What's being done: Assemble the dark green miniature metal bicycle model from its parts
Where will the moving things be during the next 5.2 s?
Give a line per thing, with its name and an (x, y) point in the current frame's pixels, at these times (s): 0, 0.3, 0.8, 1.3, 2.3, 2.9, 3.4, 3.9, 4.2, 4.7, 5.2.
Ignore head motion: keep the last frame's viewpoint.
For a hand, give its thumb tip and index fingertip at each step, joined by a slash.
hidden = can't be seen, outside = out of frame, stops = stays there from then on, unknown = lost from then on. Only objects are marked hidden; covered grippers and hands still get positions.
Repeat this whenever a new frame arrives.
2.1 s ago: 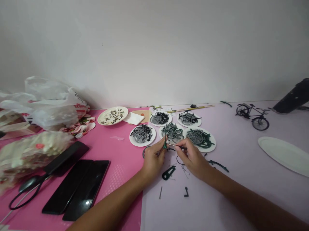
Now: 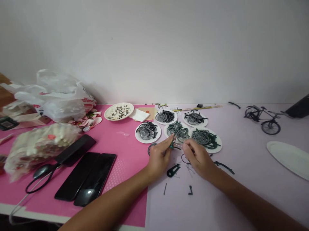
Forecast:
small metal screwdriver: (182, 145) (181, 146) (182, 146) (183, 148) (184, 143) (185, 142) stops
left hand: (169, 148)/(176, 135) (169, 146)/(175, 135) (169, 148)/(176, 135) (169, 148)/(178, 138) (170, 142)/(171, 134) (172, 142)/(173, 136) (172, 141)/(173, 137) (174, 144)/(175, 138) (173, 143)/(174, 138) (174, 144)/(175, 138) (172, 142)/(173, 136)
right hand: (183, 146)/(186, 152) (182, 147)/(183, 149) (182, 145)/(187, 153) (183, 147)/(185, 149) (184, 143)/(186, 145) (184, 142)/(187, 144) (184, 142)/(187, 144) (186, 139)/(191, 148) (185, 141)/(186, 143) (187, 139)/(189, 148) (184, 141)/(186, 145)

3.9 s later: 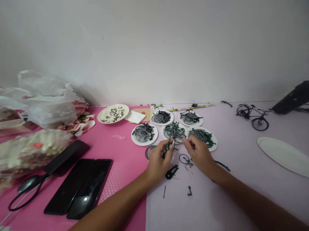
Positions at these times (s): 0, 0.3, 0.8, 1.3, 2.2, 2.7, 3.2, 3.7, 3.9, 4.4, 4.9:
dark green miniature bicycle frame: (168, 145) (168, 144) (169, 145) (168, 142) (167, 141) (167, 141) (169, 141) (170, 140) (169, 139) (170, 141) (163, 141)
small metal screwdriver: (184, 141) (183, 142) (184, 141) (183, 141) (183, 141) (183, 141) (189, 137) (189, 138) (190, 139) (190, 140) hidden
left hand: (171, 146)/(172, 139) (171, 145)/(172, 139) (172, 146)/(173, 139) (170, 144)/(171, 138) (169, 143)/(170, 138) (170, 142)/(170, 137) (165, 139)/(164, 137) (172, 143)/(166, 137) (172, 142)/(164, 136) (174, 144)/(174, 142) (173, 141)/(172, 140)
right hand: (183, 140)/(189, 148) (182, 142)/(184, 144) (184, 140)/(187, 148) (182, 142)/(184, 146) (182, 142)/(184, 145) (182, 141)/(185, 146) (189, 137)/(193, 141) (186, 140)/(191, 144) (184, 141)/(192, 144) (185, 141)/(193, 145) (202, 131)/(204, 137)

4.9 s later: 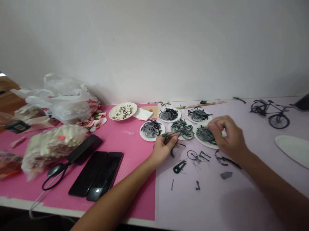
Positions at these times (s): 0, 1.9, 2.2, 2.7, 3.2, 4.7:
dark green miniature bicycle frame: (171, 137) (160, 133) (162, 136) (165, 138) (169, 140) (174, 139)
dark green miniature bicycle fork: (232, 162) (235, 157) (200, 135) (188, 139) (186, 142) (188, 139)
left hand: (181, 136)/(180, 136) (172, 130)/(166, 139) (176, 133)/(169, 140) (179, 134)/(171, 143) (186, 143)/(178, 143) (190, 148)/(183, 138)
right hand: (210, 126)/(213, 133) (234, 155)/(239, 158) (194, 141)/(199, 142) (182, 148)/(187, 147) (181, 149)/(183, 149) (182, 142)/(186, 142)

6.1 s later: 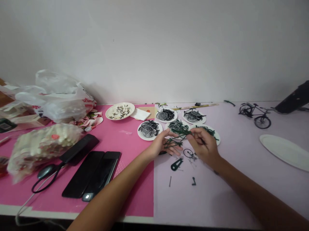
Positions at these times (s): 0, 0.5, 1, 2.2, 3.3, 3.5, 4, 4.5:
dark green miniature bicycle frame: (175, 142) (176, 148) (175, 148) (172, 146) (168, 140) (167, 139) (167, 139) (153, 129)
small metal screwdriver: hidden hidden hidden (190, 134) (187, 140) (180, 143) (180, 149) (183, 150)
dark green miniature bicycle fork: (185, 137) (183, 143) (182, 143) hidden hidden hidden hidden hidden
left hand: (171, 127)/(179, 138) (182, 137)/(177, 136) (184, 143)/(178, 138) (180, 134)/(176, 141) (173, 129)/(170, 135) (172, 128)/(169, 133) (173, 129)/(169, 134) (152, 118)/(151, 124)
right hand: (188, 136)/(187, 135) (183, 136)/(184, 138) (181, 137)/(182, 139) (185, 135)/(187, 133) (189, 141)/(187, 140) (181, 144)/(182, 146) (175, 152)/(177, 155) (175, 152)/(180, 155)

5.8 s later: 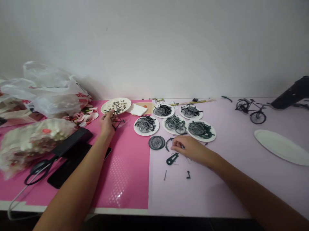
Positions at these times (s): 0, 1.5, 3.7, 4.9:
dark green miniature bicycle frame: (115, 120) (154, 128) (154, 132) (157, 134)
left hand: (114, 108)/(113, 113) (157, 117)/(154, 123) (155, 119)/(156, 125) (160, 122)/(158, 128)
right hand: (171, 148)/(176, 151) (171, 148)/(173, 151) (102, 164)/(100, 168) unknown

